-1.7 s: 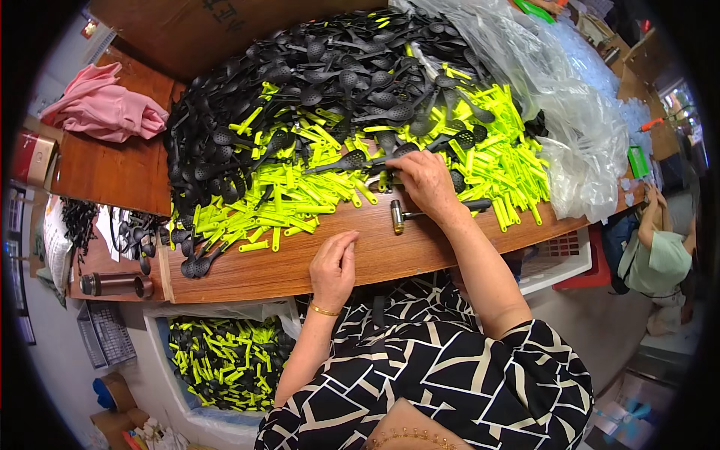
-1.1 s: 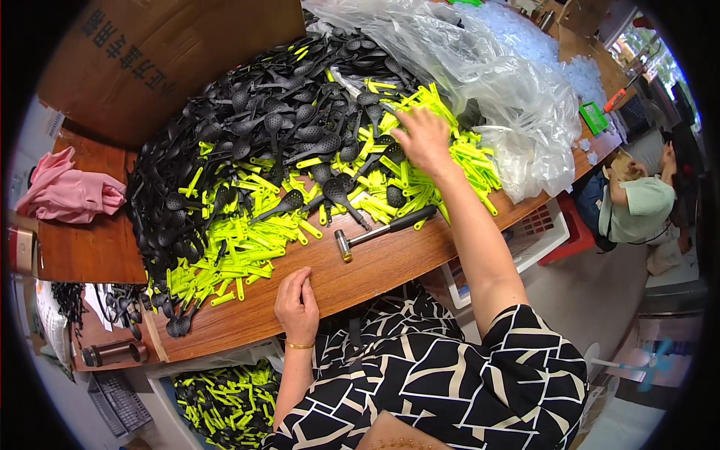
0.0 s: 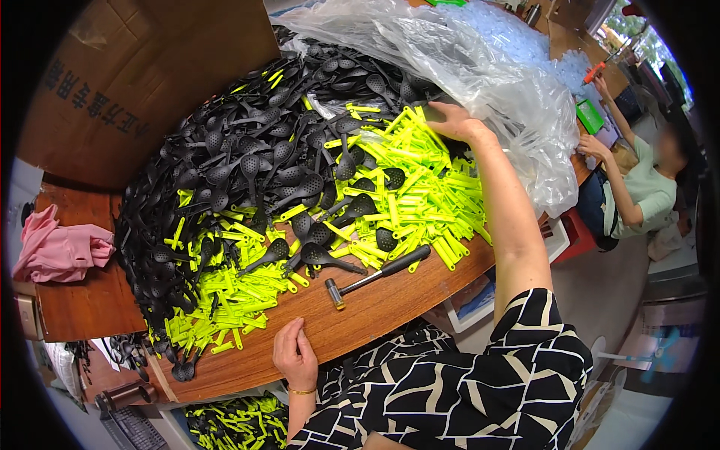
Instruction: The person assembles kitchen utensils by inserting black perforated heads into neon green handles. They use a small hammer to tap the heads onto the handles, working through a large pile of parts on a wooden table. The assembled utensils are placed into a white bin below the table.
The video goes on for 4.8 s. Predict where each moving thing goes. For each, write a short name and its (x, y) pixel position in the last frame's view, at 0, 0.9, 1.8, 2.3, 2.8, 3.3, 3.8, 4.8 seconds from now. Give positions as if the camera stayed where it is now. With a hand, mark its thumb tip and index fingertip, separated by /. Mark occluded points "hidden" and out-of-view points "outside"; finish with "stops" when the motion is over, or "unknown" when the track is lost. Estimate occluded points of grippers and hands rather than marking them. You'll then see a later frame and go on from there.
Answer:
bunch of black utensil heads: (436, 116) (426, 122) (327, 142) hidden hidden hidden hidden hidden
black perforated utensil head: hidden hidden hidden hidden (288, 299) (279, 315) (279, 315) (291, 319)
left hand: (300, 332)/(300, 321) (301, 330)/(303, 320) (302, 331)/(304, 321) (301, 327)/(301, 318) (295, 304)/(294, 294) (281, 322)/(284, 314) (283, 320)/(289, 310) (296, 320)/(291, 317)
right hand: (424, 128)/(430, 102) (436, 136)/(423, 107) (358, 130)/(348, 115) (356, 163)/(351, 154) (319, 289)/(317, 281) (300, 152)/(300, 144) (317, 176)/(313, 170) (296, 266)/(299, 257)

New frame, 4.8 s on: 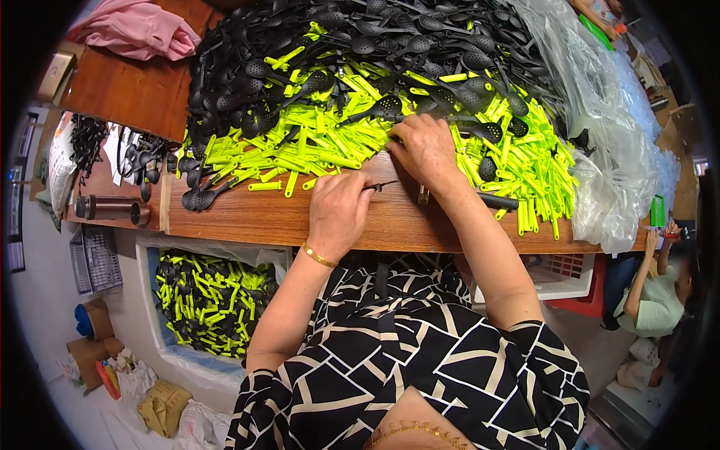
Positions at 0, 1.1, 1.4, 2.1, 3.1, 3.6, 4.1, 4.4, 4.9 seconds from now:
black perforated utensil head: (369, 188) (356, 177) (359, 194) (361, 209) (320, 228) (264, 215) (222, 205) stops
neon green handle: hidden (388, 122) (378, 188) (376, 200) (331, 221) (263, 186) stops
black utensil head: hidden hidden hidden (369, 109) (369, 109) (368, 126) (338, 174) (348, 198) (401, 201)
left hand: (371, 192)/(368, 187) (362, 188)/(363, 175) (368, 198)/(369, 187) (367, 212)/(370, 202) (331, 227)/(326, 218) (257, 197)/(251, 180) (336, 177)/(339, 162) (342, 178)/(346, 167) (407, 184)/(375, 171)
right hand: (392, 146)/(401, 140) (401, 135)/(397, 122) (395, 186)/(390, 179) (387, 199)/(387, 190) (342, 221)/(337, 212) (374, 114)/(369, 104) (349, 194)/(346, 169) (363, 131)/(369, 130) (374, 119)/(378, 115)

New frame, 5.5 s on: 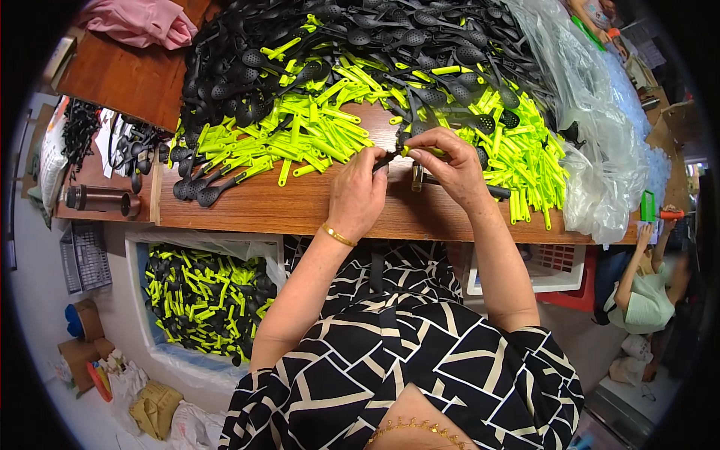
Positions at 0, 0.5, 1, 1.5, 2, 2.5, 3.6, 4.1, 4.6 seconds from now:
black utensil head: (382, 162) (374, 178) (371, 171) (366, 174) (365, 180) (319, 194) (248, 183) stops
neon green handle: (407, 150) (395, 171) (392, 167) (387, 172) (385, 173) (350, 182) (285, 156) stops
neon green handle: hidden hidden hidden hidden hidden hidden (434, 139) (415, 153) (413, 155)
left hand: (378, 168)/(380, 153) (384, 180)/(382, 173) (376, 174)/(372, 167) (372, 178)/(369, 171) (376, 185)/(369, 177) (336, 195)/(324, 190) (375, 183)/(377, 166) (382, 186)/(385, 169) (378, 191)/(385, 173)
right hand: (413, 154)/(410, 143) (404, 173)/(399, 164) (398, 173)/(401, 162) (394, 176)/(397, 166) (386, 176)/(382, 164) (403, 158)/(402, 147) (449, 142)/(449, 137) (401, 161)/(400, 150) (404, 164)/(404, 155)

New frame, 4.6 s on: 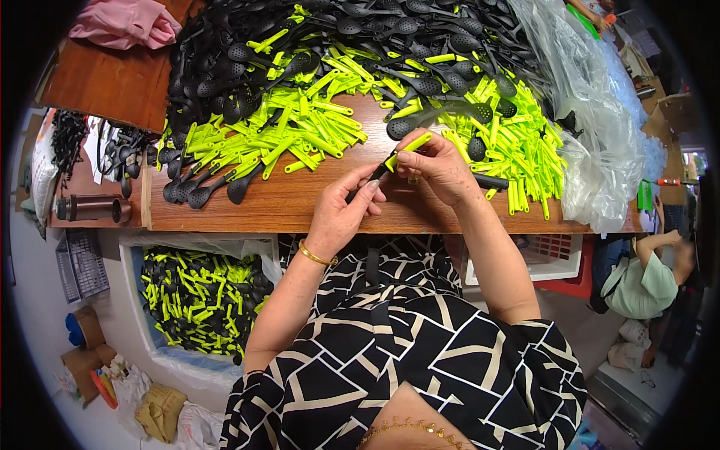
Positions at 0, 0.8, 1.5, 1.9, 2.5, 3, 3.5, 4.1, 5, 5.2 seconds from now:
black perforated utensil head: (371, 180) (349, 186) (261, 181) stops
neon green handle: (409, 148) (381, 156) (311, 157) (311, 157) (311, 157) (311, 157) (311, 157) hidden hidden hidden
black utensil head: (406, 125) (406, 125) (406, 132) (361, 191) (371, 175) (374, 178) (368, 190) (333, 186) (281, 181) (281, 181)
neon green handle: hidden hidden hidden hidden (408, 127) (397, 146) (394, 156) (311, 159) (326, 150) (326, 150)
left hand: (374, 185)/(380, 166) (364, 178)/(366, 182) (348, 178)/(340, 155) (359, 175)/(374, 166) (373, 180)/(377, 163) (374, 184)/(383, 167) (377, 197)/(382, 172) (329, 174)/(319, 167) (368, 164)/(378, 156) (376, 174)/(379, 156)
right hand: (400, 157)/(399, 148) (368, 175)/(367, 145) (417, 137)/(408, 120) (397, 176)/(380, 165) (426, 121)/(416, 110) (387, 157)/(387, 148) (380, 174)/(383, 154) (459, 140)/(463, 133) (436, 161)/(440, 152) (451, 153)/(457, 146)

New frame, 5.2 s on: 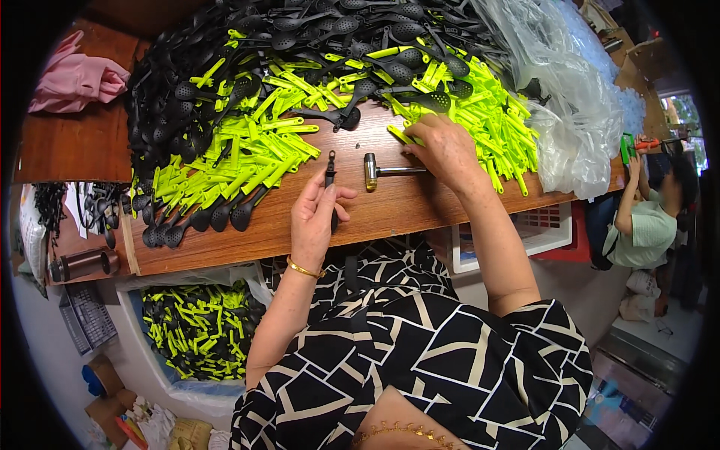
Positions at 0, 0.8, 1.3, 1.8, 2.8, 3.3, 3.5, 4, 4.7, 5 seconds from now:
black utensil head: (331, 191) (335, 189) (333, 183) (329, 201) (282, 220) (262, 228) stops
neon green handle: (401, 136) (369, 154) (362, 155) (348, 163) (285, 179) stops
neon green handle: hidden (332, 157) (332, 157) (332, 157) (337, 151) hidden hidden hidden (355, 168) (353, 184)
left hand: (334, 186)/(335, 166) (340, 188)/(346, 173) (337, 193)/(343, 174) (340, 203)/(342, 183) (291, 189)/(282, 169) (215, 387)/(341, 264) (246, 432)/(360, 362) (300, 406)/(416, 298) (333, 194)/(333, 173) (339, 201)/(341, 181)
right hand: (409, 147)/(415, 139) (358, 166)/(349, 147) (355, 166)/(355, 151) (338, 181)/(339, 159) (350, 150)/(353, 142) (441, 145)/(440, 120) (423, 132)/(425, 110) (434, 97)/(433, 86) (367, 169)/(367, 158) (366, 182)/(360, 175)

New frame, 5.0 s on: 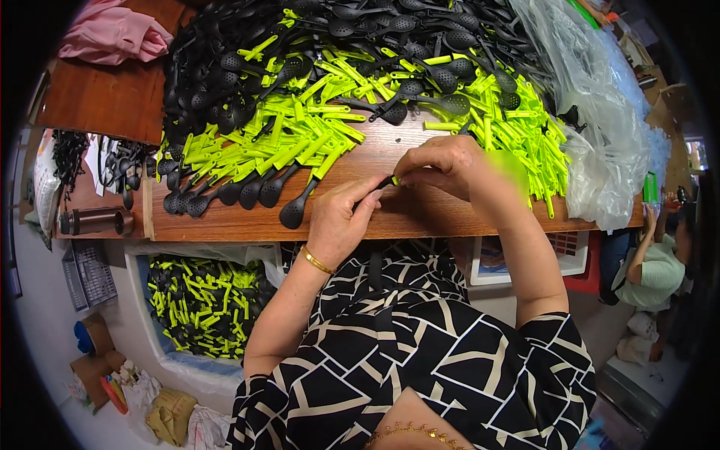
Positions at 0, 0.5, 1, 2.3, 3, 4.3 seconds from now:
small hammer: (471, 179) (471, 179) (454, 173) (414, 194) (458, 177) (458, 177)
black perforated utensil head: (374, 190) (375, 194) (348, 202) (341, 262) (347, 240) (348, 241)
neon green handle: (396, 180) (390, 185) (377, 186) (347, 217) (353, 198) (350, 180)
left hand: (378, 194)/(382, 175) (379, 204)/(379, 187) (361, 203)/(352, 197) (343, 236)/(360, 244) (353, 228)/(364, 214) (352, 209)/(354, 195)
right hand: (408, 180)/(403, 172) (399, 187)/(396, 178) (429, 179)/(431, 168) (439, 198)/(429, 179) (445, 136)/(447, 126) (450, 111)/(451, 104)

